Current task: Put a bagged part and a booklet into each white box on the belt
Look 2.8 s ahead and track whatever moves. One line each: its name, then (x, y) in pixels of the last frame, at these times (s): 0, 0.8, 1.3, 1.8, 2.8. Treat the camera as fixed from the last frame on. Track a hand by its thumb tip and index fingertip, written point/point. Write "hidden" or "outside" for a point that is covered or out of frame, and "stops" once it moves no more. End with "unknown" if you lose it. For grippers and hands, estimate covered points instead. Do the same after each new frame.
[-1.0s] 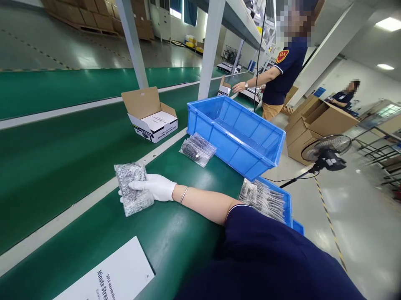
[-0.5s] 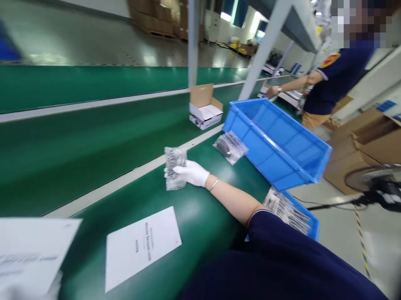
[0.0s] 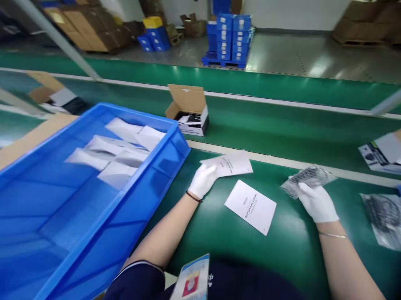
bubble-bagged part: (307, 179) (200, 122) (208, 124) (221, 127) hidden
white booklet: (229, 163) (216, 171) (220, 154) (211, 148) (246, 130)
left hand: (218, 164)/(218, 157) (210, 166)/(214, 157) (210, 159)/(213, 150) (206, 156)/(211, 150) (207, 156)/(213, 152)
right hand: (294, 186)/(290, 182) (203, 120)/(203, 119) (211, 125)/(210, 126) (221, 154)/(211, 150) (231, 173)/(236, 159)

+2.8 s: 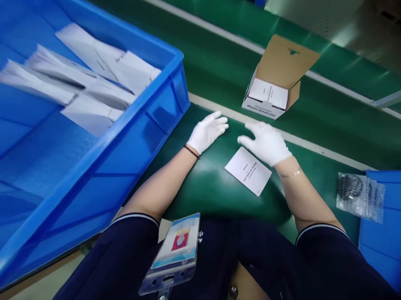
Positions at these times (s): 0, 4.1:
bubble-bagged part: (360, 196) (315, 163)
right hand: (239, 141)/(245, 127) (324, 165)/(315, 156)

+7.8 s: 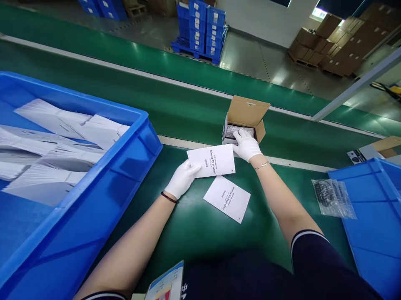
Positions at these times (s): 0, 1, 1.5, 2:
bubble-bagged part: (240, 133) (266, 141) hidden hidden
white booklet: (212, 161) (217, 166) (273, 142) (283, 142)
right hand: (229, 143)/(233, 134) (219, 172)/(208, 167) (263, 151)/(264, 135) (273, 148)/(277, 145)

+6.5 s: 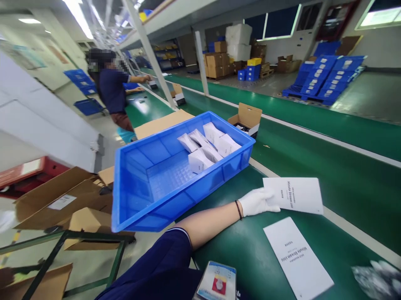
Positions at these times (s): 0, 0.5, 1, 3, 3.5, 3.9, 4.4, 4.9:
bubble-bagged part: hidden hidden outside (297, 160) (302, 166) hidden hidden hidden
white booklet: (293, 195) (292, 203) (289, 203) (285, 185) (327, 158) (384, 200) stops
white booklet: (297, 257) (297, 257) (297, 257) (297, 257) (297, 257) (297, 257) (292, 246) (292, 247)
left hand: (275, 195)/(282, 190) (281, 200)/(283, 195) (281, 200)/(283, 196) (273, 188)/(270, 175) (273, 187)/(275, 182) (273, 190)/(277, 185) (273, 190)/(278, 187) (275, 192)/(279, 188)

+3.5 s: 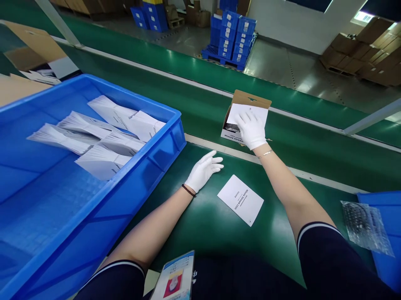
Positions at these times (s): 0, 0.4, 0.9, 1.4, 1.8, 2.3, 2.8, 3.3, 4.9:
white booklet: (247, 117) (277, 137) stops
bubble-bagged part: (366, 227) (366, 227) (366, 227) (366, 227) (366, 227) (363, 217) (323, 186) (305, 185) hidden
white booklet: (241, 199) (241, 199) (238, 194) (238, 195) (233, 177) (220, 153) (219, 148) (221, 154) (227, 159)
left hand: (213, 158)/(215, 151) (214, 160)/(217, 153) (215, 160)/(218, 155) (216, 161)/(219, 156) (232, 179)/(230, 165) (216, 158)/(218, 149) (216, 159)/(214, 151) (218, 162)/(216, 154) (219, 163)/(217, 155)
right hand: (237, 130)/(233, 120) (229, 185)/(231, 174) (236, 214)/(232, 197) (245, 198)/(236, 190) (232, 199)/(227, 190) (355, 221)/(374, 226) (322, 185)/(316, 179) (300, 182)/(294, 177) unknown

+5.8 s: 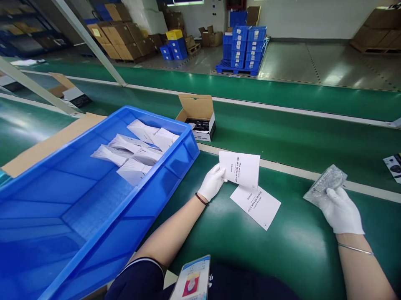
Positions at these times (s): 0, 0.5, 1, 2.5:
bubble-bagged part: (325, 187) (261, 160) (200, 130) hidden
white booklet: (240, 168) (239, 173) (240, 171) (246, 137)
left hand: (227, 168)/(229, 163) (226, 169)/(230, 165) (223, 166)/(228, 163) (220, 162)/(225, 158)
right hand: (325, 189)/(323, 182) (271, 160)/(270, 151) (214, 125)/(211, 124) (240, 166)/(243, 153)

